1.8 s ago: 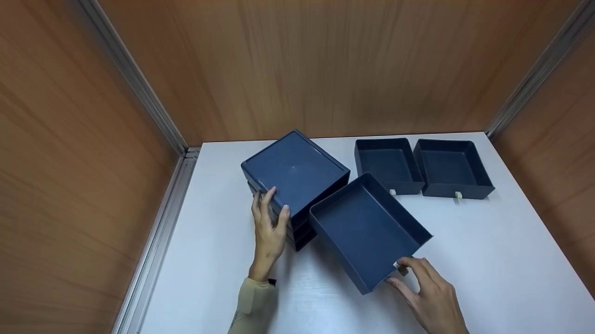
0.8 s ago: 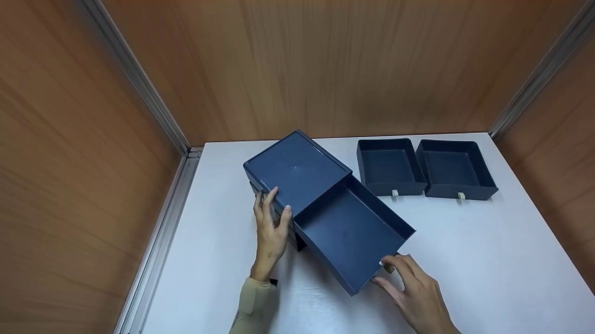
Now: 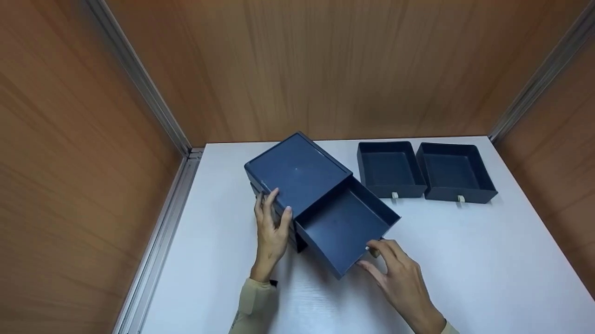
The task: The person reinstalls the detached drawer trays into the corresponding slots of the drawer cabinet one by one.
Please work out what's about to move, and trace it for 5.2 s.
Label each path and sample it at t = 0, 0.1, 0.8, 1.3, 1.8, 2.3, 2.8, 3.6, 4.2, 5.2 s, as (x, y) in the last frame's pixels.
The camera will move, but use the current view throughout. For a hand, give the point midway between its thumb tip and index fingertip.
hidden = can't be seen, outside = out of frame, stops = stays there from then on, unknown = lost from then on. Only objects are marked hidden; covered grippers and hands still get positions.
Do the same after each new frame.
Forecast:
dark blue drawer tray: (343, 223) (343, 222) (338, 217) (334, 212) (332, 212) (332, 211) (328, 207) (323, 203) stops
right hand: (359, 256) (358, 255) (347, 241) (336, 231) (333, 227) (337, 234) (328, 228) (315, 216) (318, 214) (350, 202)

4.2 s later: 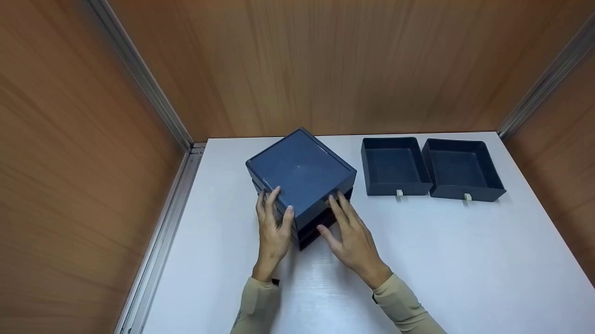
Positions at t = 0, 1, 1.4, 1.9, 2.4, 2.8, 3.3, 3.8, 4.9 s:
right hand: (321, 212) (354, 199) (366, 198) (379, 198) (382, 192) (384, 189) (386, 189) (387, 191) (392, 200)

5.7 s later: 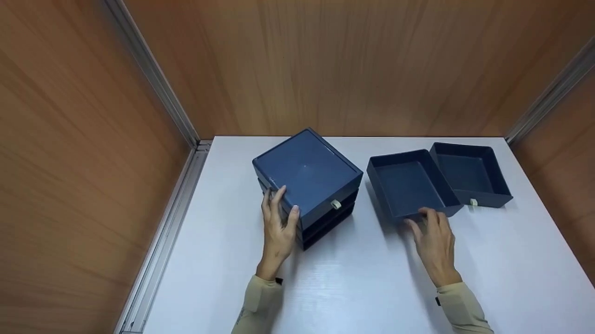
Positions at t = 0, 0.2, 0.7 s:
dark blue drawer tray: (413, 186) (414, 190) (417, 202)
right hand: (410, 218) (412, 223) (419, 239)

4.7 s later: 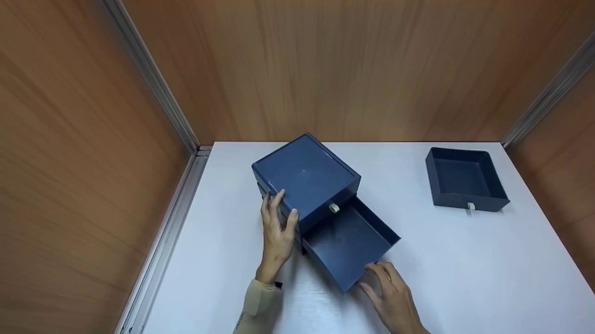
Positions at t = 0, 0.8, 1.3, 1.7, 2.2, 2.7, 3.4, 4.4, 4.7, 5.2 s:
dark blue drawer tray: (347, 240) (347, 240) (347, 240) (345, 237) (340, 230) (336, 224) (330, 221) stops
right hand: (358, 278) (361, 276) (363, 274) (359, 270) (342, 263) (331, 251) (321, 240) (321, 238) (324, 237) (332, 239)

